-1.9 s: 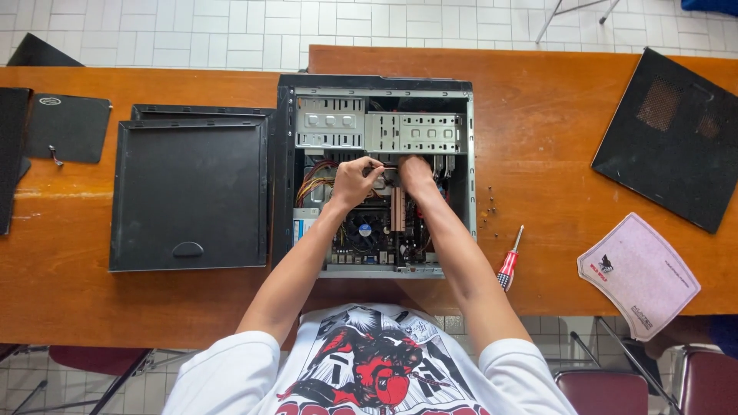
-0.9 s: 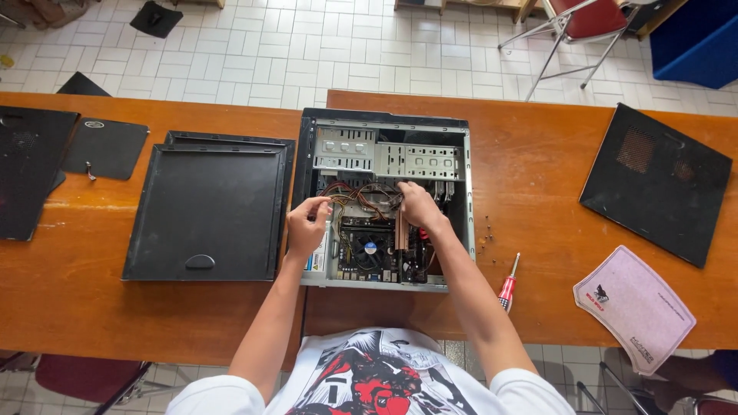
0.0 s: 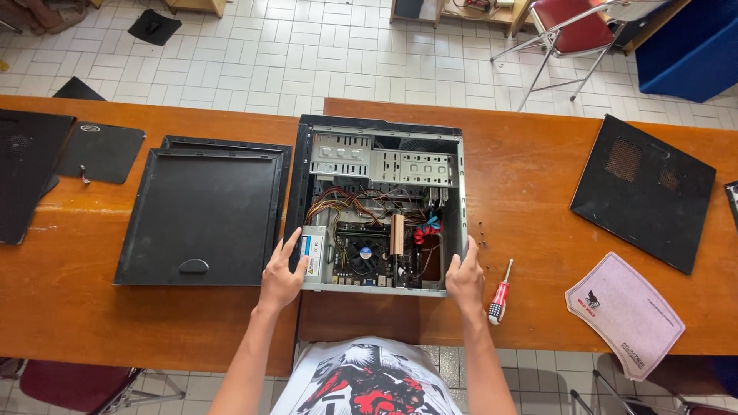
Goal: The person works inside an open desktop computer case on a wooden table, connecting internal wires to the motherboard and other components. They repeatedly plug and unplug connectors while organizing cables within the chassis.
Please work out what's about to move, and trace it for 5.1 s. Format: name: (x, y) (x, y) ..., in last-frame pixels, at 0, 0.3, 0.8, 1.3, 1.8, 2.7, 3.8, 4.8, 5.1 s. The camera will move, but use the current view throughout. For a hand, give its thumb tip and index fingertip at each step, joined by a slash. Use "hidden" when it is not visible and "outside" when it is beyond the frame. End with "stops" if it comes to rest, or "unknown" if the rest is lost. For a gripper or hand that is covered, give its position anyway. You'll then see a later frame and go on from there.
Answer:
bundle of thin multicolored connector wires: (363, 202) (363, 202) (363, 202) (363, 202) (363, 202) (393, 211) (395, 218) stops
left hand: (306, 257)/(300, 229) (304, 257)/(298, 229) (304, 257)/(297, 229) (305, 258)/(298, 230) (309, 256)/(301, 226) (418, 226)/(426, 224) (400, 221)/(392, 216) (396, 205)/(396, 213) (389, 208)/(386, 210)
right hand: (457, 258)/(467, 238) (460, 260)/(466, 242) (460, 266)/(466, 251) (460, 266)/(465, 255) (459, 263)/(460, 263) (457, 272)/(462, 268) (456, 275)/(462, 270) (402, 230)/(397, 225) (407, 230)/(408, 231)

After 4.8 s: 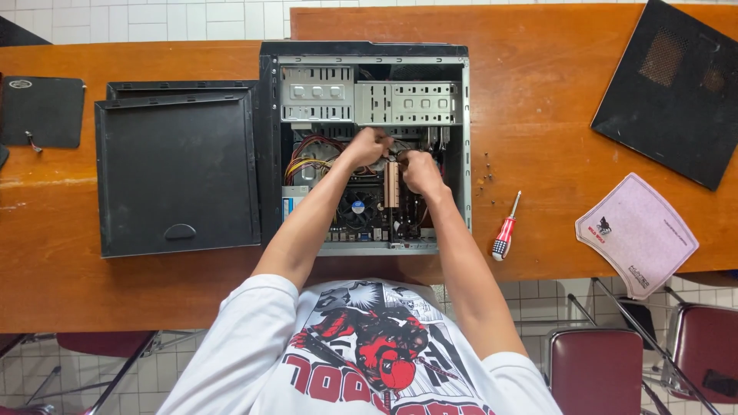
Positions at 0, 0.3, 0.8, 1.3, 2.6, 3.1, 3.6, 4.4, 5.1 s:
bundle of thin multicolored connector wires: (392, 153) (393, 159) (392, 176) (381, 188) (380, 186) (382, 186) (382, 191) (384, 155) (362, 145)
left hand: (393, 142)/(393, 150) (385, 144)/(382, 146) (372, 163)/(374, 159) (371, 185)/(369, 171) (376, 169)/(371, 159) (378, 162)/(374, 160) (390, 150)/(374, 165) (365, 144)/(363, 155) (358, 153)/(360, 156)
right hand: (402, 166)/(396, 161) (407, 169)/(408, 169) (435, 176)/(428, 171) (413, 204)/(419, 201) (404, 200)/(407, 197) (403, 199)/(409, 199) (414, 203)/(410, 201) (403, 168)/(407, 153) (370, 138)/(374, 142)

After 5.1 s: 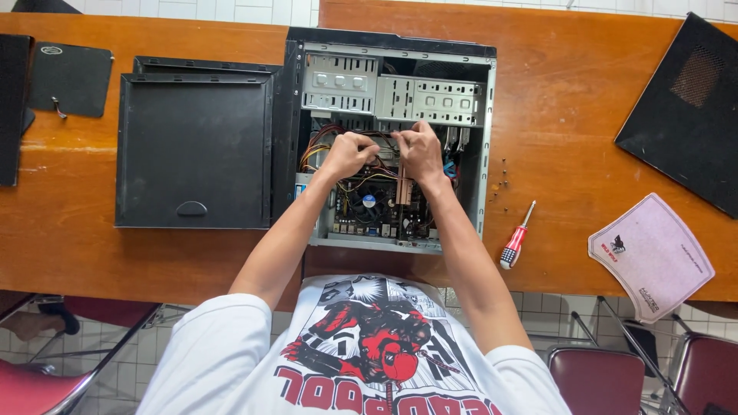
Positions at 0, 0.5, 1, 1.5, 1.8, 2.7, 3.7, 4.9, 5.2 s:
bundle of thin multicolored connector wires: (384, 141) (391, 141) (396, 145) (399, 142) (397, 140) (375, 135) (393, 143) (410, 146) (407, 142)
left hand: (379, 148)/(381, 151) (387, 144)/(392, 133) (387, 143)/(388, 143) (393, 137)/(394, 136) (386, 137)/(386, 135) (291, 161)/(299, 159) (292, 163)/(302, 160) (421, 158)/(408, 147) (412, 144)/(410, 139)
right hand: (393, 134)/(396, 139) (388, 150)/(392, 145) (394, 151)/(398, 148) (415, 146)/(410, 151) (412, 147)/(405, 150) (417, 139)/(414, 137) (415, 150)/(418, 149) (410, 154)/(406, 150) (403, 153)/(401, 151)

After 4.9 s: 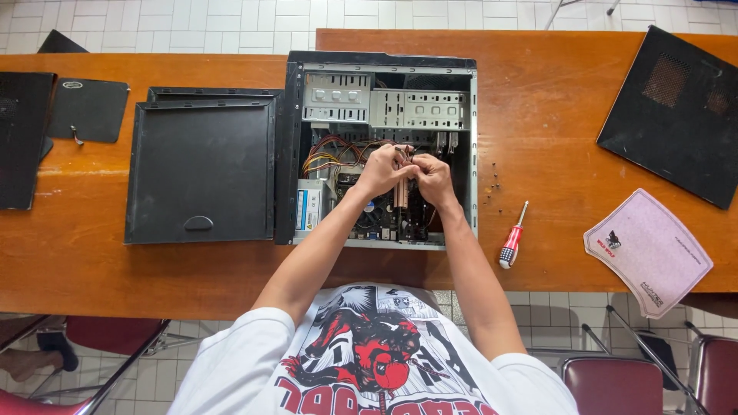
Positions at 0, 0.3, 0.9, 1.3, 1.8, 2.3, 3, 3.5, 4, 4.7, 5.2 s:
left hand: (418, 168)/(405, 159) (409, 156)/(407, 151) (403, 154)/(402, 150) (398, 156)/(400, 153) (393, 156)/(397, 154) (392, 153)/(393, 148) (398, 162)/(395, 154) (384, 153)/(382, 148) (393, 141)/(393, 140) (418, 151)/(420, 147) (402, 175)/(395, 161)
right hand: (408, 166)/(404, 162) (401, 164)/(399, 163) (400, 159)/(398, 159) (403, 159)/(401, 159) (394, 162)/(392, 159) (394, 162)/(394, 160) (395, 162)/(394, 161) (404, 168)/(408, 155) (408, 169)/(411, 167) (410, 162)/(415, 152) (425, 155)/(426, 156)

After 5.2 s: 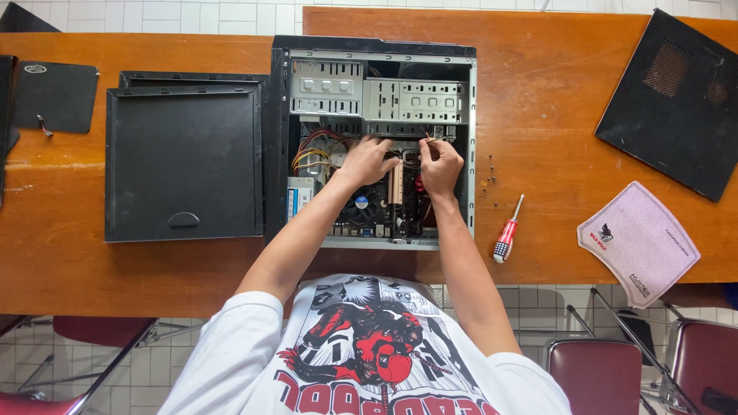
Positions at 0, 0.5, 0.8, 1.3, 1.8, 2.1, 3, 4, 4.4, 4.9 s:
bundle of thin multicolored connector wires: (415, 142) (397, 145) (407, 143) (396, 145) (390, 142) (386, 141) (389, 137) (388, 135) stops
left hand: (398, 161)/(391, 146) (395, 161)/(388, 155) (408, 148)/(412, 144) (399, 140)/(399, 142) (396, 134)/(397, 141) (395, 135)/(395, 136) (395, 130)/(396, 133) (389, 126)/(389, 127) (387, 128)/(387, 128) (393, 133)/(394, 134)
right hand: (423, 140)/(423, 141) (405, 143)/(407, 143) (403, 141)/(405, 141) (408, 170)/(411, 153) (410, 176)/(413, 184) (412, 174)/(416, 182) (415, 186)/(417, 186) (415, 190)/(413, 175) (415, 188)/(416, 183) (413, 170)/(419, 154)

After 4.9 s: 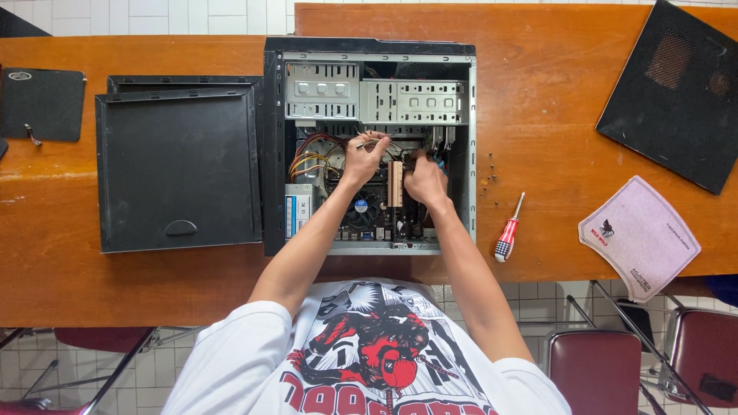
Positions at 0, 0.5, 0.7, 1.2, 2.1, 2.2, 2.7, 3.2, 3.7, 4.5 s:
bundle of thin multicolored connector wires: (378, 138) (379, 138) (382, 140) (384, 140) (389, 139) (389, 137) (388, 137) (390, 137) (400, 134) (409, 150)
left hand: (389, 138)/(390, 138) (387, 138)/(390, 137) (386, 140)/(391, 138) (393, 138)/(395, 143) (396, 136)/(398, 137) (394, 137)/(397, 138) (393, 135)/(395, 136) (395, 137)/(397, 137) (405, 135)/(408, 135) (396, 143)/(401, 146)
right hand: (411, 173)/(416, 157) (417, 173)/(417, 173) (416, 168)/(415, 164) (414, 174)/(419, 167) (409, 168)/(410, 160) (414, 169)/(411, 156) (415, 164)/(412, 151) (405, 157)/(414, 156) (403, 150)/(410, 144) (421, 147)/(423, 149)

